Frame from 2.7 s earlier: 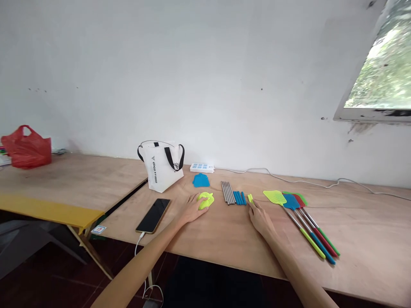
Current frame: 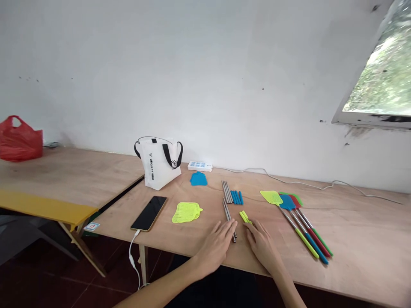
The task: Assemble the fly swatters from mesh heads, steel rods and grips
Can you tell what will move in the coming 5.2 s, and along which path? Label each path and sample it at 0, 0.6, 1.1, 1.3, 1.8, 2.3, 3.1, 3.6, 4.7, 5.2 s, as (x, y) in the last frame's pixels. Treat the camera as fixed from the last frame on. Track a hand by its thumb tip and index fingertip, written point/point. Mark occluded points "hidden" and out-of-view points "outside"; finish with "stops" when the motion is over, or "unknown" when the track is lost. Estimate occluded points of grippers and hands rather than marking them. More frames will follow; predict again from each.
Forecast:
steel rod: (229, 218) (220, 227) (219, 225) (219, 225) (220, 226) (220, 226) (219, 227) (224, 224) (211, 226) (211, 226)
steel rod: (227, 220) (220, 229) (218, 228) (218, 228) (219, 229) (219, 228) (218, 230) (212, 231) (218, 233) (218, 230)
yellow grip: (243, 217) (246, 217) (245, 217) (244, 217) (244, 216) (244, 215) (249, 224) (246, 225) (233, 226) (233, 226)
yellow grip: (245, 216) (249, 216) (248, 216) (247, 216) (247, 215) (247, 214) (248, 215) (248, 215) (247, 217) (240, 227)
left hand: (222, 242)/(239, 223) (223, 230)/(229, 227) (218, 230)/(229, 226) (219, 229)/(230, 225) (220, 229)/(229, 226) (220, 229)/(229, 226) (223, 228)/(221, 227) (220, 225)/(221, 226) (227, 234)/(223, 233) (225, 229)/(223, 230)
right hand: (249, 231)/(242, 225) (253, 230)/(245, 225) (250, 230)/(245, 221) (250, 230)/(245, 220) (251, 230)/(244, 216) (250, 230)/(244, 218) (252, 227)/(251, 226) (252, 227)/(247, 225) (252, 228)/(247, 224) (251, 232)/(241, 226)

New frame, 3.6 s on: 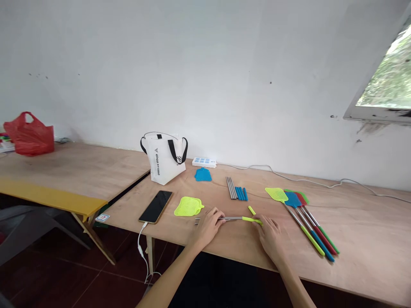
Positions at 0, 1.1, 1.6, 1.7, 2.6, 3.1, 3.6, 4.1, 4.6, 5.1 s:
steel rod: (228, 218) (216, 220) (216, 220) (216, 220) (216, 220) (216, 220) (217, 217) (222, 213) stops
steel rod: (216, 225) (223, 227) (223, 225) (223, 225) (215, 225) (219, 226) (222, 221) (223, 216) stops
yellow grip: (251, 220) (238, 220) (238, 220) (238, 220) (238, 220) (238, 220) (236, 219) (241, 216) stops
yellow grip: (252, 210) (251, 213) (245, 222) (244, 223) (233, 228) (237, 226) (239, 223) (244, 221) stops
left hand: (224, 219)/(225, 220) (231, 228)/(228, 227) (229, 224)/(228, 225) (229, 224)/(227, 225) (234, 232)/(233, 227) (229, 227)/(228, 227) (220, 223)/(228, 222) (213, 215)/(219, 212) stops
right hand: (257, 222)/(252, 221) (256, 223)/(251, 220) (256, 227)/(245, 221) (255, 228)/(243, 222) (241, 230)/(232, 227) (245, 228)/(236, 227) (248, 227)/(237, 219) (250, 227)/(252, 214) stops

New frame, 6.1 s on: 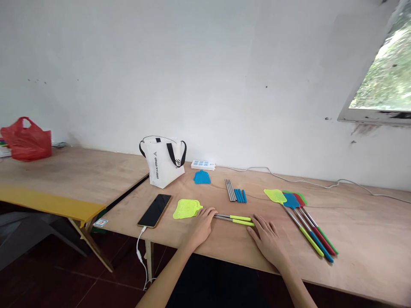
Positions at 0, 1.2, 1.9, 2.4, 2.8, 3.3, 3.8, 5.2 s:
steel rod: (222, 216) (222, 215) (222, 216) (222, 215) (222, 216) (226, 219) (229, 221) (228, 216)
steel rod: (223, 219) (223, 219) (223, 219) (223, 219) (223, 219) (229, 224) (229, 226) (231, 223)
yellow grip: (240, 218) (240, 218) (240, 218) (240, 218) (240, 218) (243, 220) (247, 222) (252, 223)
yellow grip: (243, 222) (243, 222) (243, 222) (243, 222) (243, 222) (249, 225) (254, 229) (264, 229)
left hand: (206, 221)/(219, 215) (212, 217)/(215, 221) (212, 217)/(215, 221) (211, 217)/(216, 219) (213, 217)/(217, 219) (216, 220)/(224, 225) (214, 224)/(230, 225) (197, 221)/(188, 198)
right hand: (250, 229)/(250, 218) (250, 229)/(250, 218) (250, 229)/(249, 218) (250, 229)/(249, 218) (250, 229)/(249, 218) (250, 228)/(249, 222) (237, 232)/(232, 226) (245, 226)/(238, 222)

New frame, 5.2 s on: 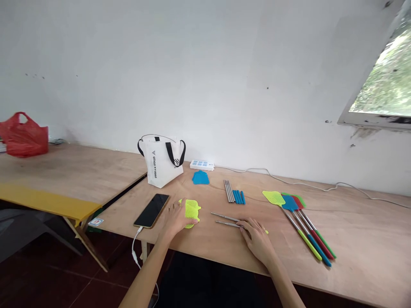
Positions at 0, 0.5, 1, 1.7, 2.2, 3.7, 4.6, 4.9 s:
yellow mesh swatter head: (189, 210) (200, 206) (210, 211) (215, 216) (218, 219) (219, 222) (217, 220) (215, 219)
steel rod: (226, 217) (226, 219) (236, 222) stops
steel rod: (229, 224) (229, 227) (232, 237) (245, 232) stops
yellow grip: (262, 231) (262, 235) (268, 244) (275, 243) stops
left hand: (195, 221)/(186, 198) (205, 205)/(201, 196) (215, 208)/(212, 207) (220, 215)/(217, 213) (223, 218)/(221, 216) (226, 228)/(227, 227) (222, 222)/(220, 218) (222, 219)/(222, 221)
right hand: (243, 227)/(236, 224) (238, 229)/(238, 233) (230, 239)/(224, 236) (239, 228)/(230, 221) (242, 230)/(229, 223) (240, 230)/(231, 222) (236, 227)/(231, 216) (236, 227)/(231, 216)

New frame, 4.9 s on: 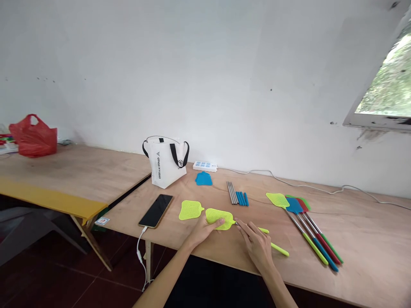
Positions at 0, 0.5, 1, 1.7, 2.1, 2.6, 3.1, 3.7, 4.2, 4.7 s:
yellow mesh swatter head: (219, 220) (219, 219) (218, 218) (219, 220) (221, 221) (218, 217) (222, 220) (213, 232) stops
yellow mesh swatter head: (190, 210) (190, 210) (190, 210) (190, 210) (190, 210) (190, 210) (190, 210) (194, 209) (192, 208) (190, 196)
steel rod: (250, 233) (250, 232) (250, 232) (249, 236) (248, 236) (244, 233) (247, 235) (239, 236) stops
yellow grip: (262, 230) (262, 230) (262, 230) (262, 230) (262, 230) (262, 230) (262, 230) (262, 230) (268, 239) (271, 240)
left hand: (226, 220)/(225, 223) (226, 219)/(226, 220) (224, 220)/(220, 216) (225, 223)/(222, 220) (225, 224)/(221, 222) (222, 221)/(219, 220) (226, 222)/(222, 222) (198, 207)/(198, 203) (194, 213)/(189, 201) (192, 197)/(188, 188)
right hand: (240, 229)/(235, 218) (242, 229)/(235, 218) (241, 229)/(234, 219) (240, 231)/(234, 228) (236, 232)/(230, 229) (236, 230)/(230, 227) (239, 231)/(231, 227) (232, 232)/(230, 227) (238, 227)/(236, 226) (245, 224)/(242, 228)

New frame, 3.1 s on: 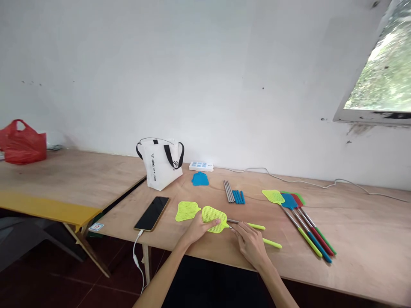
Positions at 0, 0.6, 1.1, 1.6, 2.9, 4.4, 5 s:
yellow mesh swatter head: (214, 220) (205, 232) stops
yellow mesh swatter head: (187, 210) (190, 210) (189, 209) (186, 197) (199, 201) (210, 219) (210, 222)
steel rod: (234, 222) (234, 222) (228, 219) (227, 219) (227, 211) (234, 233) (232, 233)
yellow grip: (255, 226) (255, 226) (262, 236) (265, 237) (264, 232) (271, 245) (272, 246)
left hand: (222, 222)/(218, 221) (195, 208)/(194, 203) (191, 213)/(186, 202) (188, 198)/(184, 189) (202, 204)/(200, 194) (217, 216)/(214, 216) (216, 214)/(215, 217)
right hand: (236, 230)/(228, 226) (228, 231)/(227, 226) (235, 226)/(232, 225) (241, 223)/(238, 227) (242, 222)/(238, 222) (232, 233)/(228, 233) (232, 231)/(229, 233)

